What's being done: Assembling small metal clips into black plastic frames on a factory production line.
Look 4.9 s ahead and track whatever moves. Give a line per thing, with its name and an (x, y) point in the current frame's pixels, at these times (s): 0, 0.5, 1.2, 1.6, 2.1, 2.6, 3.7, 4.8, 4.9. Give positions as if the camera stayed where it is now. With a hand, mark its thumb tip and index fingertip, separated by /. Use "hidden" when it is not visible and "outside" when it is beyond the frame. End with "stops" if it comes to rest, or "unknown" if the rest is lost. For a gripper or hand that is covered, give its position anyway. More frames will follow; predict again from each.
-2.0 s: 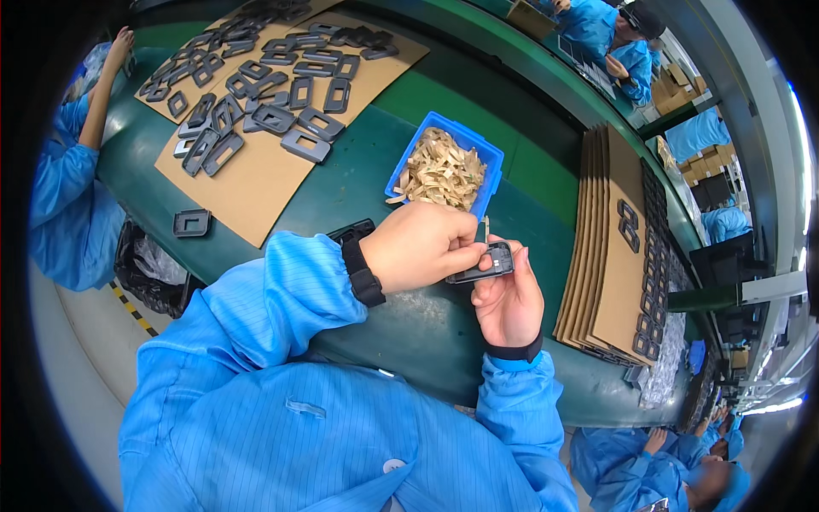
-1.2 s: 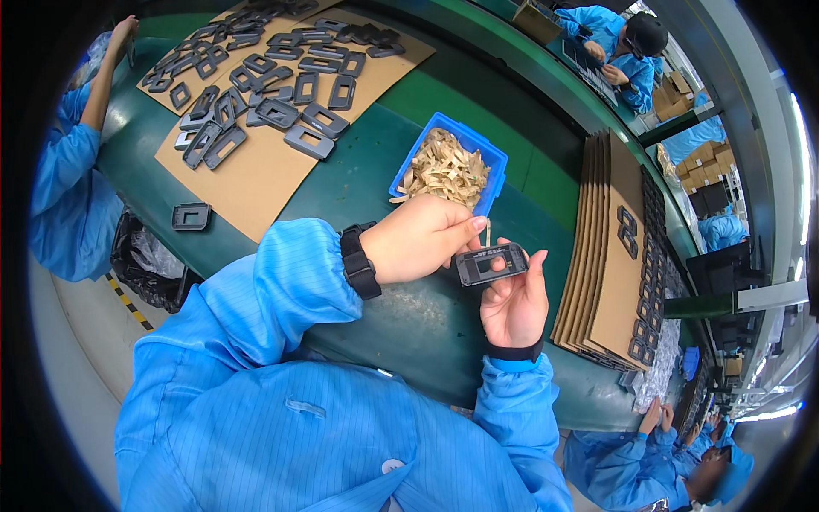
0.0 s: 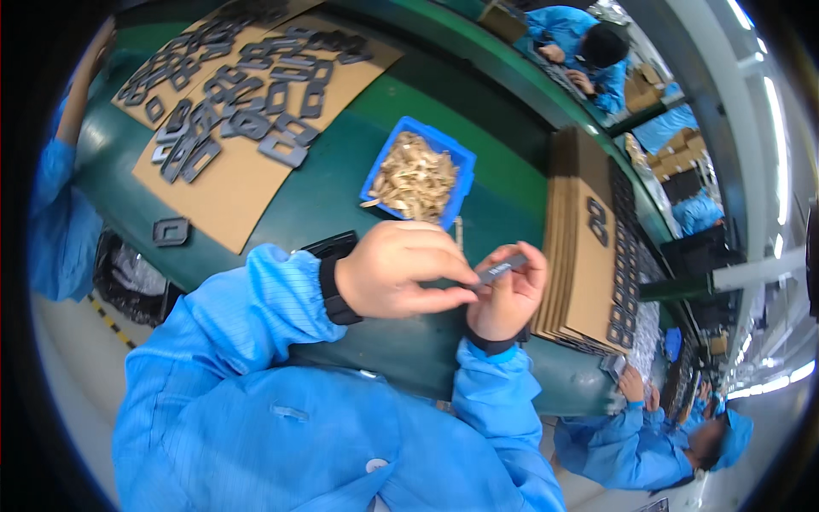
black plastic frame: (500, 270) (602, 270) (605, 264) stops
U-shaped adhesive gasket: (458, 234) (458, 234) (458, 234) (460, 228) (454, 232) (460, 237) (470, 230) (458, 264) (459, 265)
left hand: (462, 301)/(470, 282) (440, 314)/(448, 290) (435, 307)/(453, 294) (211, 247)/(220, 221) (260, 272)/(271, 260) (412, 310)/(409, 291) (458, 242)/(460, 222) (454, 246)/(453, 238) (454, 249)/(453, 238)
right hand: (496, 266)/(521, 245) (613, 271)/(622, 272) (534, 228)/(534, 223) (454, 236)/(465, 230) (455, 243)/(458, 236) (459, 247)/(468, 246) (463, 244)/(472, 243) (472, 245)/(466, 243) (472, 245)/(467, 244)

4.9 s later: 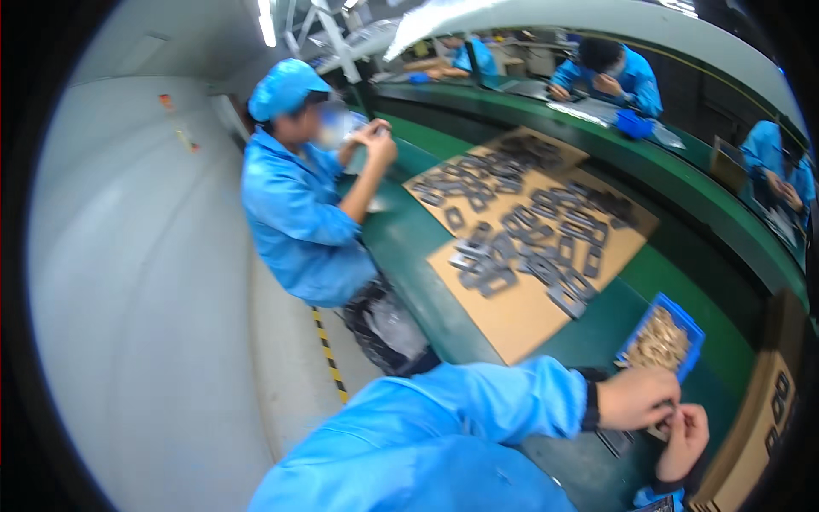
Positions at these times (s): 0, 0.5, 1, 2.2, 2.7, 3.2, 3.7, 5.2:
U-shaped adhesive gasket: (663, 425) (661, 420) (659, 421) (671, 405) (676, 406) stops
left hand: (665, 411)/(668, 401) (663, 407)/(666, 397) (659, 412)/(666, 398) (657, 330)/(664, 324) (657, 407)/(669, 401) (653, 408)/(663, 400) (658, 402)/(669, 392) (656, 395)/(670, 386)

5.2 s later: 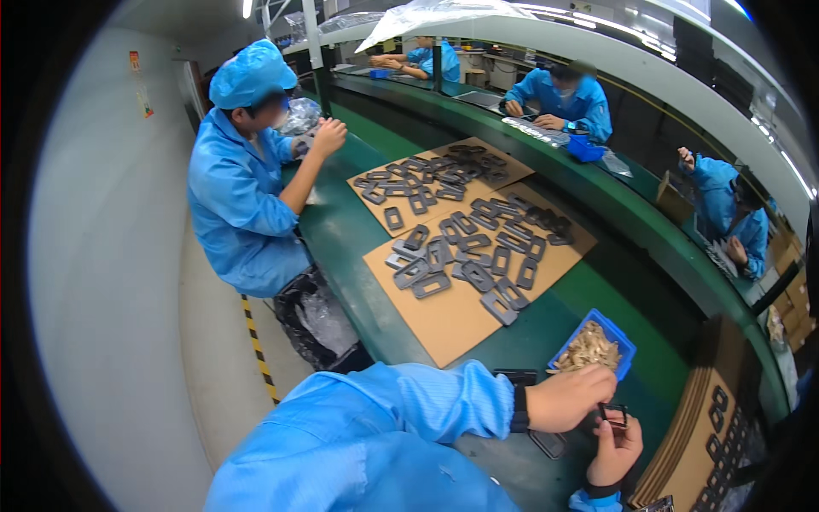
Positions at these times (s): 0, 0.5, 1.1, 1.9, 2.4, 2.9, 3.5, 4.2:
U-shaped adhesive gasket: (613, 416) (618, 410) (622, 410) (617, 407) (617, 410) (627, 411) stops
left hand: (589, 405)/(602, 398) (595, 415)/(603, 408) (597, 426)/(603, 413) (592, 417)/(596, 414) (592, 425)/(594, 414) (601, 410)/(599, 405) stops
right hand: (604, 423)/(609, 418) (608, 421)/(620, 419) (617, 419)/(637, 400) (614, 417)/(634, 400) (620, 425)/(641, 405) (625, 422)/(643, 409) (626, 423)/(633, 419) (622, 431)/(630, 426)

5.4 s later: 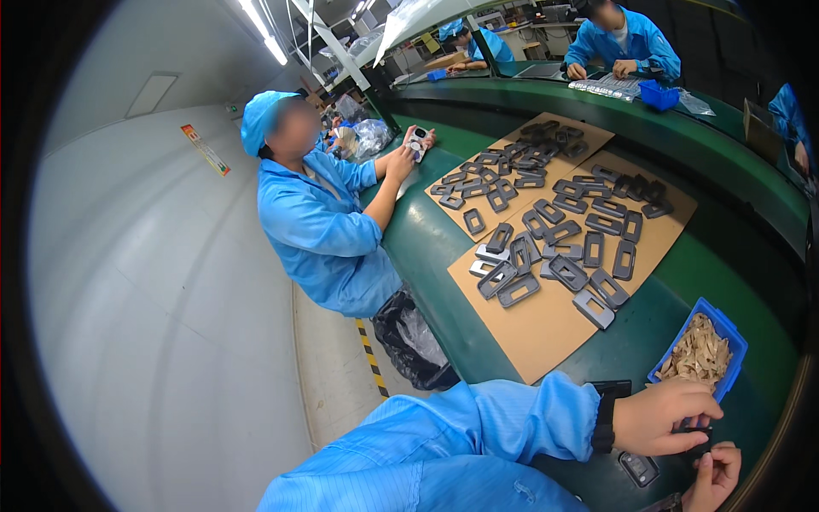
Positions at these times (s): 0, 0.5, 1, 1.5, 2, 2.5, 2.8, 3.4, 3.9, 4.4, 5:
U-shaped adhesive gasket: (697, 435) (705, 445) (702, 441) (691, 457) (643, 460) (640, 464) (639, 461) (642, 467) stops
left hand: (694, 438)/(709, 416) (699, 434)/(702, 426) (700, 428)/(702, 421) (706, 401)/(717, 378) (624, 454)/(654, 428) (609, 471)/(640, 449) (608, 465)/(633, 446) (615, 461)/(636, 444) (610, 466)/(635, 446) (613, 466)/(632, 449) (610, 467)/(619, 456)
right hand: (706, 458)/(713, 453) (689, 456)/(721, 428) (693, 452)/(723, 425) (697, 470)/(715, 450) (649, 481)/(666, 466) (640, 480)/(656, 468) stops

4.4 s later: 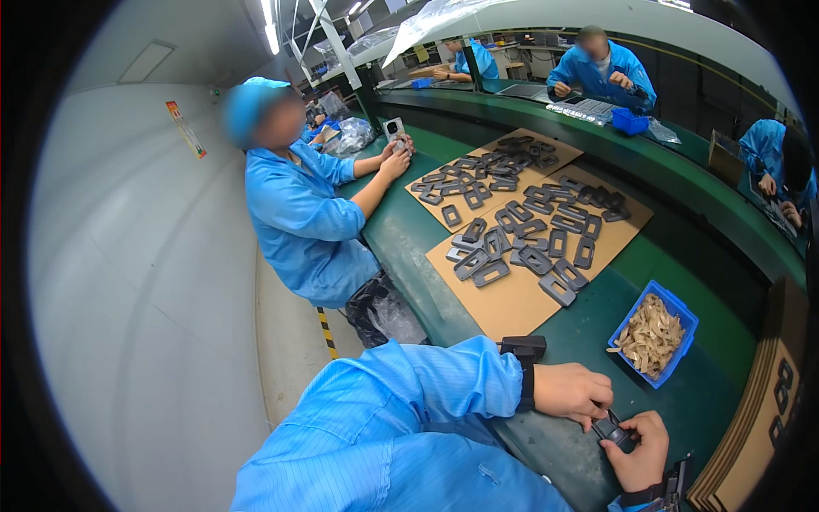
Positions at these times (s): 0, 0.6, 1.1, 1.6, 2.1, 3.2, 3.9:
black plastic frame: (610, 430) (611, 432) (614, 428) (616, 428) (613, 418) (597, 420) (607, 439)
U-shaped adhesive gasket: (614, 431) (613, 432) (616, 426) (619, 426) (617, 415) (600, 414) hidden
left hand: (585, 431)/(601, 415) (582, 431)/(589, 421) (583, 435)/(593, 427) (584, 438)/(597, 428) (588, 459)/(586, 440) (601, 396)/(602, 392) (612, 427)/(625, 414)
right hand: (605, 446)/(625, 431) (606, 447)/(626, 429) (616, 443)/(631, 424) (620, 443)/(631, 418) (626, 429)/(631, 417) (620, 411)/(625, 416) (629, 415)/(630, 407)

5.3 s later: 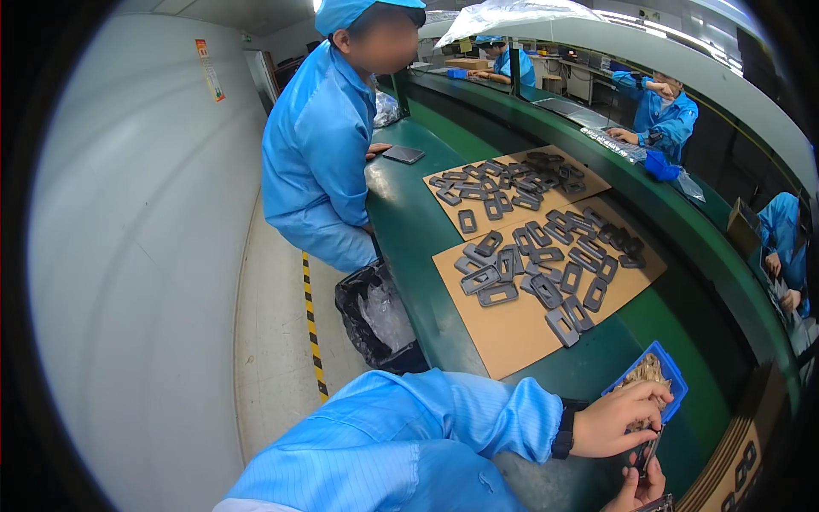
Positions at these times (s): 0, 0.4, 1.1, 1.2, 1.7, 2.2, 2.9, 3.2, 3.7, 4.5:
black plastic frame: (644, 452) (643, 456) (651, 452) (652, 452) (646, 450) (654, 454) (635, 475) (638, 482) (636, 486) (634, 487)
left hand: (648, 435)/(648, 428) (647, 437)/(646, 433) (630, 438)/(635, 434) (632, 431)/(636, 426) (630, 442)/(634, 438) (642, 383)/(647, 376) (621, 473)/(640, 461) (617, 479)/(643, 464) (607, 488)/(642, 469) (606, 489)/(638, 474)
right hand: (637, 468)/(652, 456) (634, 472)/(655, 458) (622, 475)/(652, 458) (623, 474)/(652, 457) (616, 471)/(645, 456) (635, 468)/(654, 457) (640, 486)/(638, 472) (635, 487)/(639, 476) stops

